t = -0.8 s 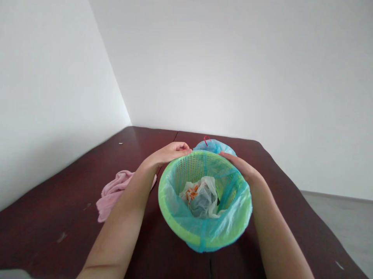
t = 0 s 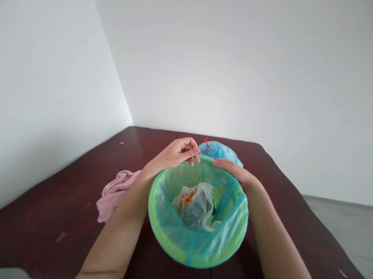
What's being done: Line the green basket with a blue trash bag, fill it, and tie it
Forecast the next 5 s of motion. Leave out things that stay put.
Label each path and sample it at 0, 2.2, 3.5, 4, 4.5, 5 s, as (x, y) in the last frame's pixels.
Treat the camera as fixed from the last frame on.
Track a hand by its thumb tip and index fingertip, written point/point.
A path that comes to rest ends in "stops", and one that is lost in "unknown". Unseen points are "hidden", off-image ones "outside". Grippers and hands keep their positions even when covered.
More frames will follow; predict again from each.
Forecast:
green plastic basket: (198, 211) (193, 187) (189, 183) (188, 177) (187, 179) (192, 181)
filled blue drawstring trash bag: (199, 211) (193, 187) (189, 180) (188, 168) (188, 171) (193, 171)
left hand: (203, 150)/(195, 153) (184, 148)/(181, 152) (166, 147)/(156, 154) (163, 139)/(157, 146) (167, 151)/(162, 146) (172, 153)/(172, 150)
right hand: (211, 161)/(207, 164) (223, 160)/(217, 167) (219, 158)/(223, 164) (226, 163)/(225, 154) (217, 163)/(226, 150) (228, 161)/(231, 152)

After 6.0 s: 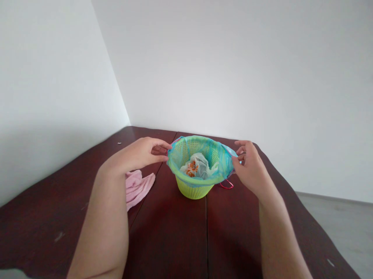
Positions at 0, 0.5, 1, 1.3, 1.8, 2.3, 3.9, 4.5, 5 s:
filled blue drawstring trash bag: (199, 163) (199, 166) (196, 162) (198, 165) (198, 167) (198, 166) (202, 171) stops
left hand: (173, 161)/(174, 153) (175, 162)/(175, 154) (171, 149)/(172, 146) (175, 156)/(177, 149) (174, 150)/(181, 148) (184, 149)/(182, 152) unknown
right hand: (230, 157)/(234, 146) (223, 159)/(226, 149) (223, 149)/(225, 144) (220, 158)/(216, 152) (228, 154)/(223, 150) (209, 161)/(219, 147) (225, 160)/(214, 155) (219, 157)/(216, 155) (218, 154)/(218, 159)

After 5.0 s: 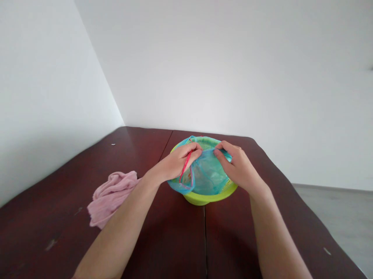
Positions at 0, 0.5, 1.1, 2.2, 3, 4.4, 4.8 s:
green plastic basket: (201, 175) (201, 175) (201, 175) (201, 175) (197, 181) stops
filled blue drawstring trash bag: (201, 170) (203, 170) (202, 168) (201, 171) (198, 173) (209, 171) (207, 173)
left hand: (204, 152)/(201, 159) (203, 160)/(196, 158) (205, 148)/(195, 157) (210, 156)/(209, 157) (203, 157)/(201, 154) (208, 188)/(203, 186) (208, 170)/(194, 172)
right hand: (215, 151)/(215, 156) (222, 159)/(220, 158) (222, 151)/(220, 149) (215, 155)/(211, 142) (205, 159)/(198, 145) (228, 141)/(223, 144) (214, 141)/(218, 143)

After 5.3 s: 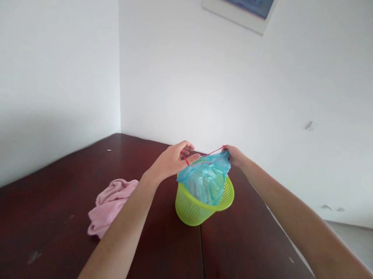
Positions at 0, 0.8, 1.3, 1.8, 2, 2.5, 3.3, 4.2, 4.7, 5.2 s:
filled blue drawstring trash bag: (205, 177) (207, 176) (214, 184) (208, 181) (206, 182) (219, 191) (217, 204) (215, 201) (215, 190) (217, 195)
left hand: (200, 157)/(194, 152) (187, 142)/(185, 138) (177, 148)/(187, 151) (153, 122)/(171, 137) (176, 133)/(186, 126) (235, 198)/(227, 177) (229, 199)/(234, 183) (224, 162)/(222, 182) (214, 152)/(225, 163) (223, 179)/(221, 180)
right hand: (218, 145)/(219, 150) (261, 159)/(260, 158) (254, 165)/(260, 141) (239, 168)/(248, 152) (232, 169)/(236, 155) (224, 179)/(212, 176) (212, 182)/(193, 171) (227, 172)/(223, 165) (240, 174)/(238, 177) (226, 177)/(219, 166)

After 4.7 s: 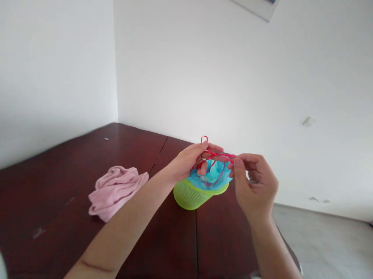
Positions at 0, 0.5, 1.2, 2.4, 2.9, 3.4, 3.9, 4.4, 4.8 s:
green plastic basket: (195, 186) (195, 186) (195, 186) (195, 186) (193, 183) (197, 178) stops
filled blue drawstring trash bag: (210, 175) (212, 179) (222, 181) (198, 176) (226, 157) (232, 170) (236, 181) (232, 182) (232, 182)
left hand: (211, 140)/(221, 152) (218, 164)/(216, 166) (224, 173)/(223, 188) (203, 163)/(196, 168) (196, 179)/(196, 162) (192, 172)/(195, 166) (193, 168)/(195, 166) (200, 150)/(196, 154) (185, 122)/(184, 134)
right hand: (235, 160)/(232, 163) (221, 163)/(215, 154) (231, 148)/(224, 160) (203, 175)/(197, 169) (247, 130)/(244, 138) unknown

